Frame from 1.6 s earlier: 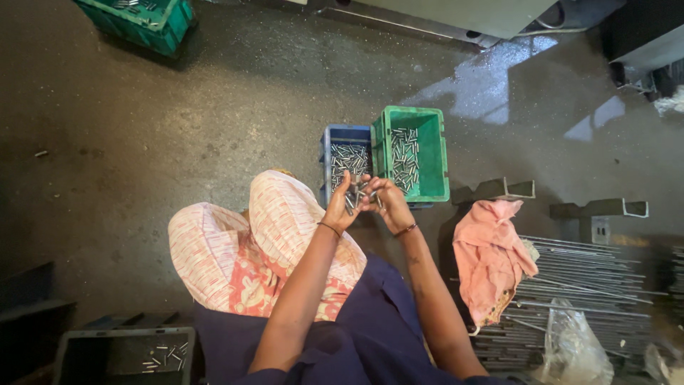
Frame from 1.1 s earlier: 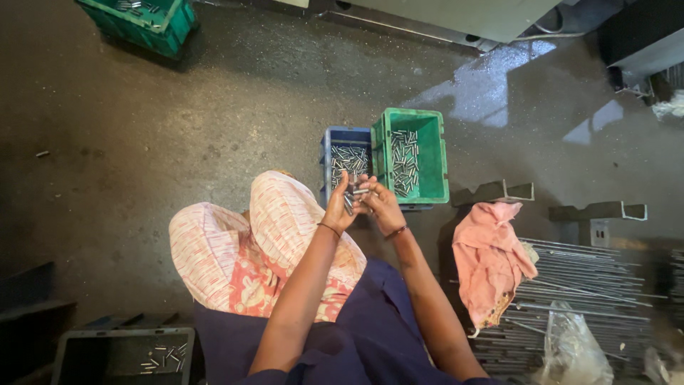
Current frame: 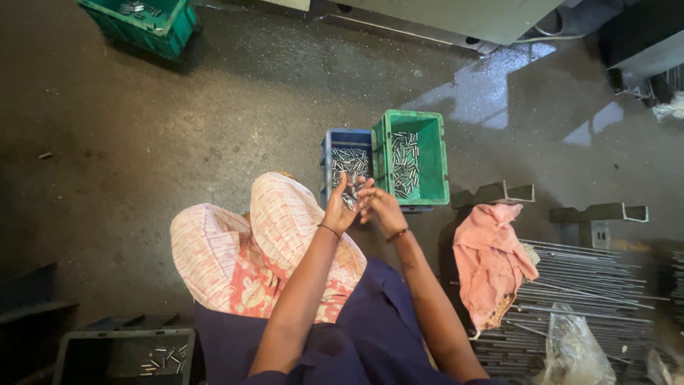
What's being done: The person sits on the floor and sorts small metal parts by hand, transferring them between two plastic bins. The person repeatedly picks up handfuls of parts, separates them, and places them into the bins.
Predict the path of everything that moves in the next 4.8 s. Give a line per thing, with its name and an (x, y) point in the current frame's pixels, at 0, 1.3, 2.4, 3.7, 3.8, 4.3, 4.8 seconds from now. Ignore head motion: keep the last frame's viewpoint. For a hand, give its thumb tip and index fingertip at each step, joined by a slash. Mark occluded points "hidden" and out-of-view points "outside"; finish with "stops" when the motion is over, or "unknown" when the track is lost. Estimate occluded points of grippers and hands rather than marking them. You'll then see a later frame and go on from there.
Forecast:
right hand: (365, 200)/(359, 194) (369, 188)/(365, 184) (367, 190)/(363, 186) (366, 187)/(363, 178) (364, 186)/(361, 178) (360, 196)/(359, 189) (369, 189)/(364, 184)

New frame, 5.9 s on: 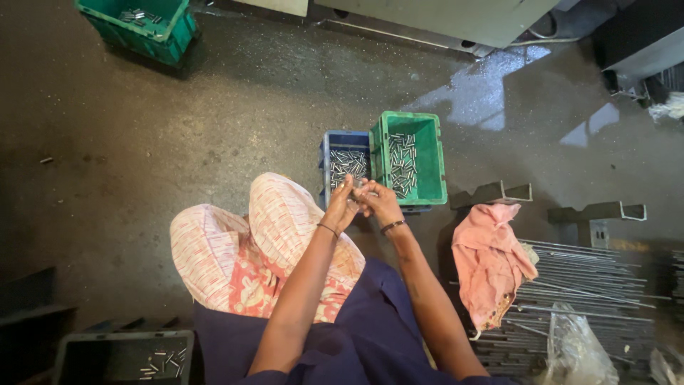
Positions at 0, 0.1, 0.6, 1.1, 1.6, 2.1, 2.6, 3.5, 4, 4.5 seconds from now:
small flat metal gauge: (357, 185) (353, 184) (352, 183) (354, 186) (355, 184) (355, 185) (349, 183) (357, 185) (361, 185) (344, 179)
handful of short steel pins: (354, 198) (350, 195) (351, 196) (354, 195) (355, 197) (355, 196) (349, 192) (357, 196) (359, 196) (341, 186)
left hand: (347, 177)/(363, 183) (341, 174)/(360, 180) (340, 173)/(360, 177) (345, 174)/(364, 181) (344, 172)/(367, 177) (344, 173)/(366, 179) (336, 171)/(351, 175) (345, 174)/(366, 180) (352, 179)/(372, 187) (327, 171)/(346, 169)
right hand: (359, 191)/(359, 193) (360, 192)/(362, 193) (346, 207)/(350, 203) (362, 191)/(358, 184) (349, 204)/(354, 191) (366, 192)/(362, 186) (376, 198)/(369, 201) (374, 191)/(369, 189) (366, 192)/(365, 188) (372, 177)/(374, 166)

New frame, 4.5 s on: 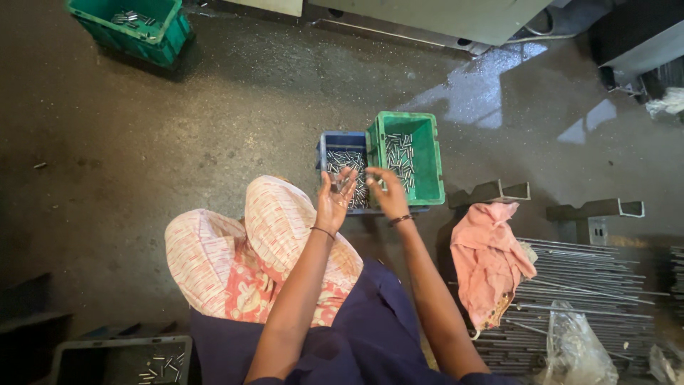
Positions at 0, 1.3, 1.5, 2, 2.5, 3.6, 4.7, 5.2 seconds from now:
small flat metal gauge: (341, 181) (354, 187) (354, 187) (354, 186) (354, 187) (351, 203) (349, 216) (358, 214)
handful of short steel pins: (338, 188) (353, 197) (352, 197) (352, 197) (354, 197) hidden hidden hidden
left hand: (323, 173)/(343, 171) (347, 177)/(356, 182) (346, 175)/(360, 179) (346, 177)/(367, 178) (344, 177)/(364, 180) (345, 202)/(347, 199) (344, 218)/(345, 217) (353, 214)/(355, 217)
right hand: (369, 179)/(371, 168) (358, 190)/(358, 185) (360, 191)/(358, 187) (353, 195)/(350, 190) (364, 197)/(360, 188) (390, 172)/(396, 160) (377, 202)/(379, 187) (373, 192)/(383, 186)

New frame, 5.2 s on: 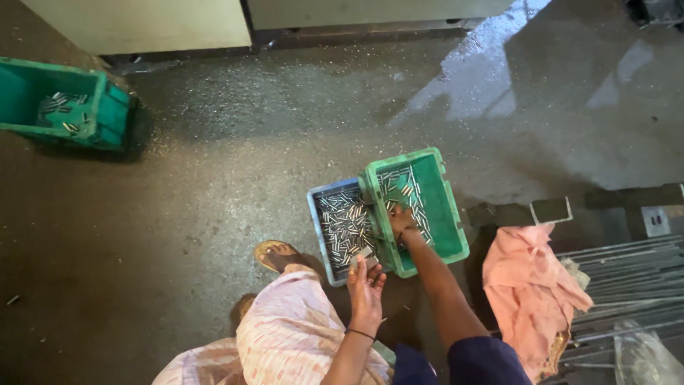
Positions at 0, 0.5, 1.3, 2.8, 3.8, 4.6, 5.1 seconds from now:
small flat metal gauge: (366, 257) (370, 258) (357, 234) hidden hidden (352, 245) (346, 245)
handful of short steel pins: (395, 210) (400, 209) (401, 220) (353, 230) (338, 254) (350, 260) (345, 263)
left hand: (360, 260)/(364, 259) (365, 261)/(368, 258) (352, 234)/(352, 230) (335, 202)/(345, 194) (327, 225)/(342, 221) (337, 231)/(353, 244) (331, 232)/(345, 245)
right hand: (379, 217)/(389, 205) (387, 209)/(394, 199) (390, 199)/(389, 203) (379, 198)/(370, 192) (344, 237)/(336, 233) (366, 248)/(361, 239) (373, 235)/(369, 223)

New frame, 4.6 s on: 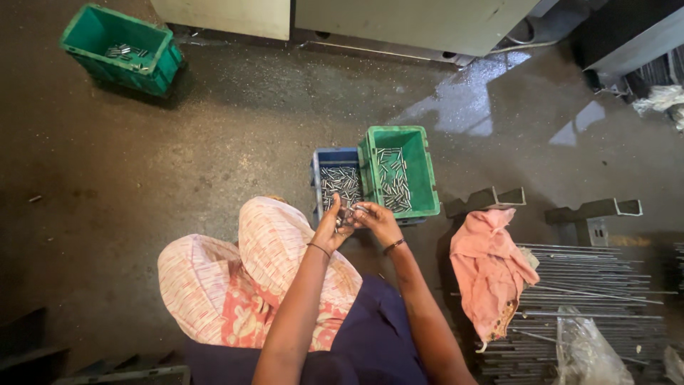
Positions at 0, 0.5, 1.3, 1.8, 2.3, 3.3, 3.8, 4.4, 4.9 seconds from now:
left hand: (335, 192)/(347, 206) (330, 193)/(340, 206) (329, 191)/(342, 204) (323, 191)/(338, 201) (330, 192)/(345, 204) (334, 193)/(356, 200) stops
right hand: (358, 212)/(354, 205) (366, 199)/(363, 189) (358, 211)/(354, 207) (348, 214)/(348, 210) (352, 210)/(348, 208) (348, 215)/(349, 209) (359, 210)/(357, 204) (362, 208)/(359, 206) (355, 214)/(353, 211)

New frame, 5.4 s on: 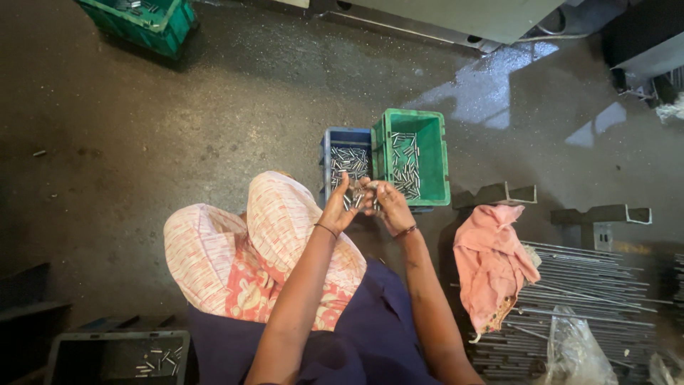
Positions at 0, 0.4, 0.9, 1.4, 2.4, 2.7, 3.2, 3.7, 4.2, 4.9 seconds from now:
left hand: (344, 173)/(368, 180) (335, 171)/(359, 176) (346, 177)/(365, 183) (340, 173)/(365, 178) (337, 172)/(358, 176) (334, 170)/(358, 168) (341, 173)/(366, 175) (341, 171)/(368, 174) (344, 172)/(369, 177) (336, 168)/(365, 170)
right hand: (380, 189)/(371, 191) (358, 202)/(359, 196) (364, 192)/(361, 189) (366, 191)/(366, 196) (377, 183)/(370, 184) (361, 192)/(363, 185) (363, 188)/(360, 185) (364, 193)/(362, 191) (365, 192)/(362, 187) (353, 202)/(353, 197)

